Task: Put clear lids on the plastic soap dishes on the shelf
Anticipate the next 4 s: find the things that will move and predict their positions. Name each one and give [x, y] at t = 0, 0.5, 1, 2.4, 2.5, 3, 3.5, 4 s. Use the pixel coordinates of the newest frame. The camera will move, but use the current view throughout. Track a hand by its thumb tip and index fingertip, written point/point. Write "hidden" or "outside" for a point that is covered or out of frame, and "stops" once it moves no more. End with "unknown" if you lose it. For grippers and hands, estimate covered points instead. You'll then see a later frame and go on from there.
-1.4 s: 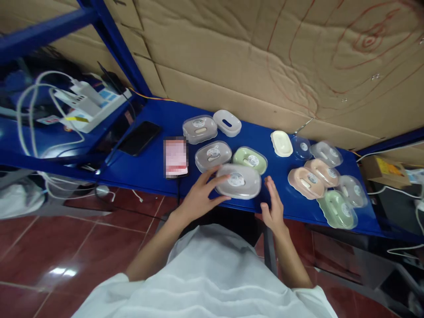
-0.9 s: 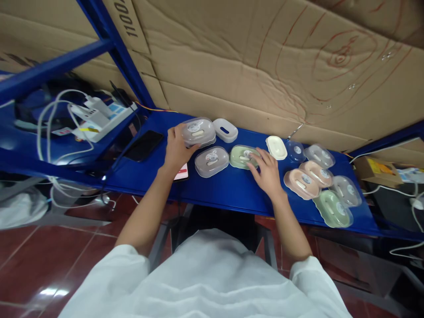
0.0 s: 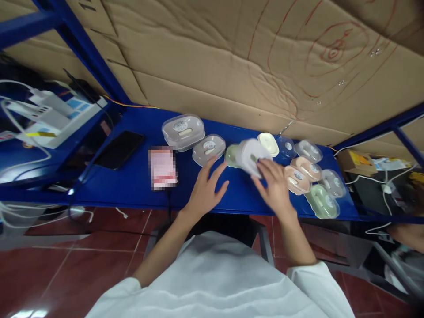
pale grey slotted soap dish: [253, 156] [230, 191] [231, 185] [240, 179] [241, 177] [238, 177] [229, 178] [231, 182]
green soap dish with clear lid: [234, 155] [234, 155] [242, 149] [239, 135] stops
cream soap dish tray: [268, 143] [268, 143] [268, 143] [241, 179] [242, 177] [239, 178] [230, 179] hidden
clear plastic lid: [287, 147] [287, 147] [287, 147] [287, 147] [287, 147] [287, 147] [261, 152] [232, 178]
left hand: [226, 182]/[227, 164] [223, 207]/[229, 195] [221, 199]/[226, 193] [233, 193]/[238, 186] [233, 193]/[239, 185] [231, 192]/[237, 187] [225, 192]/[226, 185] [228, 194]/[221, 168]
right hand: [252, 175]/[252, 161] [237, 208]/[232, 195] [243, 172]/[241, 159] [248, 193]/[245, 182] [249, 192]/[246, 180] [258, 179]/[256, 167] [258, 160]/[263, 150] [242, 192]/[238, 178]

